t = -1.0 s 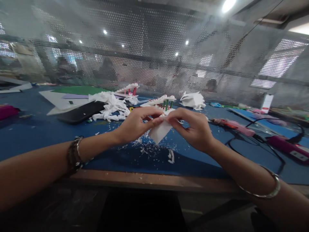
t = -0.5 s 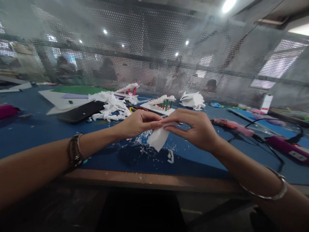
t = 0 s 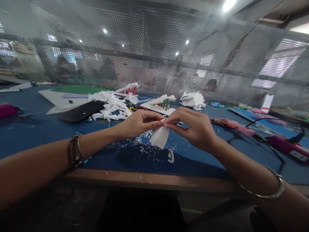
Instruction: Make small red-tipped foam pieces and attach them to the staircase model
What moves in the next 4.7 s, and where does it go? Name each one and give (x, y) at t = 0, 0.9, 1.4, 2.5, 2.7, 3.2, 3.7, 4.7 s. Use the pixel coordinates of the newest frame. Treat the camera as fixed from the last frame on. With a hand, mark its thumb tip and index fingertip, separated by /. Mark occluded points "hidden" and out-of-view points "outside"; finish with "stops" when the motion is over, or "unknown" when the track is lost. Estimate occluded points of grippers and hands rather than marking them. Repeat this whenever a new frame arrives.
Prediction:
small white tissue-like piece: (160, 135) (160, 132) (163, 133) (164, 130) (164, 129) (164, 132) (165, 133) (165, 138)
left hand: (164, 125)/(167, 129) (164, 122)/(162, 123) (165, 125)/(165, 126) (167, 122)/(163, 122) (165, 121)/(162, 122) (162, 124)/(160, 125) (161, 125)/(160, 125) (165, 130)/(160, 129)
right hand: (168, 124)/(166, 125) (167, 125)/(159, 122) (166, 123)/(165, 124) (166, 120)/(161, 121) (168, 119)/(163, 118) (167, 125)/(162, 124) (168, 121)/(162, 123) (164, 128)/(165, 129)

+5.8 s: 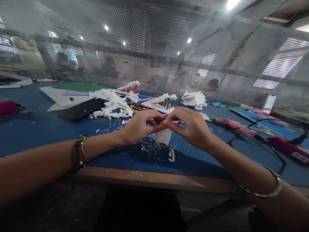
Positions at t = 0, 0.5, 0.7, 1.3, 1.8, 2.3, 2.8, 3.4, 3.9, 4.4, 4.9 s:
small white tissue-like piece: (164, 134) (162, 126) (162, 125) (162, 124) (164, 124) (164, 121) (165, 125) (163, 131) (166, 129) (169, 130) (166, 127)
left hand: (168, 126)/(166, 125) (162, 121)/(167, 118) (159, 121)/(166, 117) (160, 120)/(165, 120) (166, 119)/(166, 116) (166, 118)/(166, 117) (169, 119)/(171, 117) (168, 122)/(167, 126) (168, 122)/(172, 120) (170, 122)/(172, 120) (168, 122)/(167, 118)
right hand: (166, 122)/(169, 126) (168, 118)/(169, 118) (168, 117)/(168, 116) (168, 119)/(169, 121) (171, 118)/(172, 119) (170, 120)/(171, 121) (170, 121)/(171, 120) (171, 124)/(167, 126) (171, 120)/(172, 123) (172, 120)/(174, 122) (171, 119)/(171, 120)

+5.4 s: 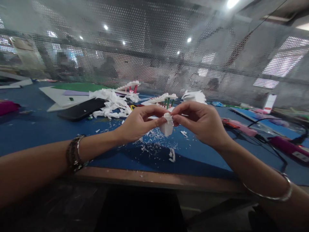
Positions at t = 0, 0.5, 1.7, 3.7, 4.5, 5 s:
small white tissue-like piece: (167, 124) (164, 122) (166, 124) (160, 117) (159, 104) (160, 106)
pink hot glue gun: (234, 124) (234, 124) (234, 124) (243, 105) (199, 93) (196, 95)
left hand: (170, 121)/(169, 117) (165, 120)/(170, 111) (168, 119)/(168, 117) (158, 118)/(160, 118) (157, 113)/(156, 110) (157, 114)/(157, 111)
right hand: (171, 118)/(172, 116) (172, 123)/(171, 123) (167, 122)/(168, 118) (241, 106)/(247, 113) (197, 110)/(203, 99) (199, 110)/(200, 99)

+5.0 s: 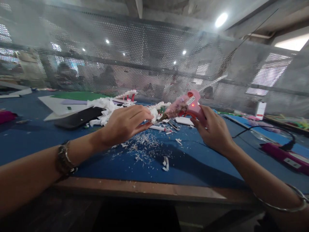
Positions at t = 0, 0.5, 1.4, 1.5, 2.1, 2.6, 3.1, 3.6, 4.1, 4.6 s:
small white tissue-like piece: (154, 115) (153, 116) (154, 127) (154, 127) (156, 133) stops
pink hot glue gun: (186, 106) (186, 106) (211, 129) (214, 131) stops
left hand: (151, 123)/(151, 120) (150, 122)/(150, 119) (154, 120)/(150, 120) (155, 121)/(151, 121) (158, 128)/(153, 127) stops

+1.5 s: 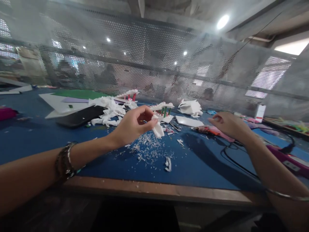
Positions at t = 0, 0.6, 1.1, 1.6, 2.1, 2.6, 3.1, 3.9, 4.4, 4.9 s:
small white tissue-like piece: (157, 128) (160, 133) (158, 134) (158, 134) (158, 135) (158, 135) (158, 135) (158, 134) (161, 138) (163, 139)
left hand: (158, 121)/(154, 121) (161, 128)/(157, 127) (161, 128)/(155, 126) (160, 128)/(155, 127) (160, 129)/(156, 127) (161, 129)/(155, 127) (160, 129)/(155, 127) (160, 129)/(156, 127) (163, 133)/(159, 132) (163, 135)/(162, 132)
right hand: (205, 120)/(212, 124) (162, 135)/(165, 131) (178, 119)/(178, 122) (191, 109)/(191, 116) (170, 134)/(169, 128) (187, 113)/(192, 130) (181, 116)/(179, 130) (173, 125)/(170, 133) (164, 134)/(168, 130) (167, 133)/(171, 128)

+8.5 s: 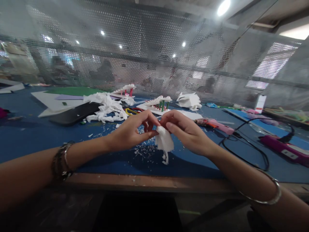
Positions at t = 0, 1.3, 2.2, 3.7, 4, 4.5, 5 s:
small white tissue-like piece: (164, 139) (160, 141) (159, 139) (158, 127) (157, 127) (159, 132) (153, 137)
left hand: (157, 132)/(157, 128) (157, 134)/(158, 130) (156, 132)/(158, 129) (164, 132)/(162, 138) (161, 130)/(157, 140) (162, 137)/(156, 144) (152, 144)/(144, 142)
right hand: (167, 124)/(162, 125) (168, 116)/(172, 128) (167, 118)/(176, 133) (158, 130)/(164, 127) (161, 130)/(159, 122) (157, 137)/(159, 132) (157, 147)/(152, 135)

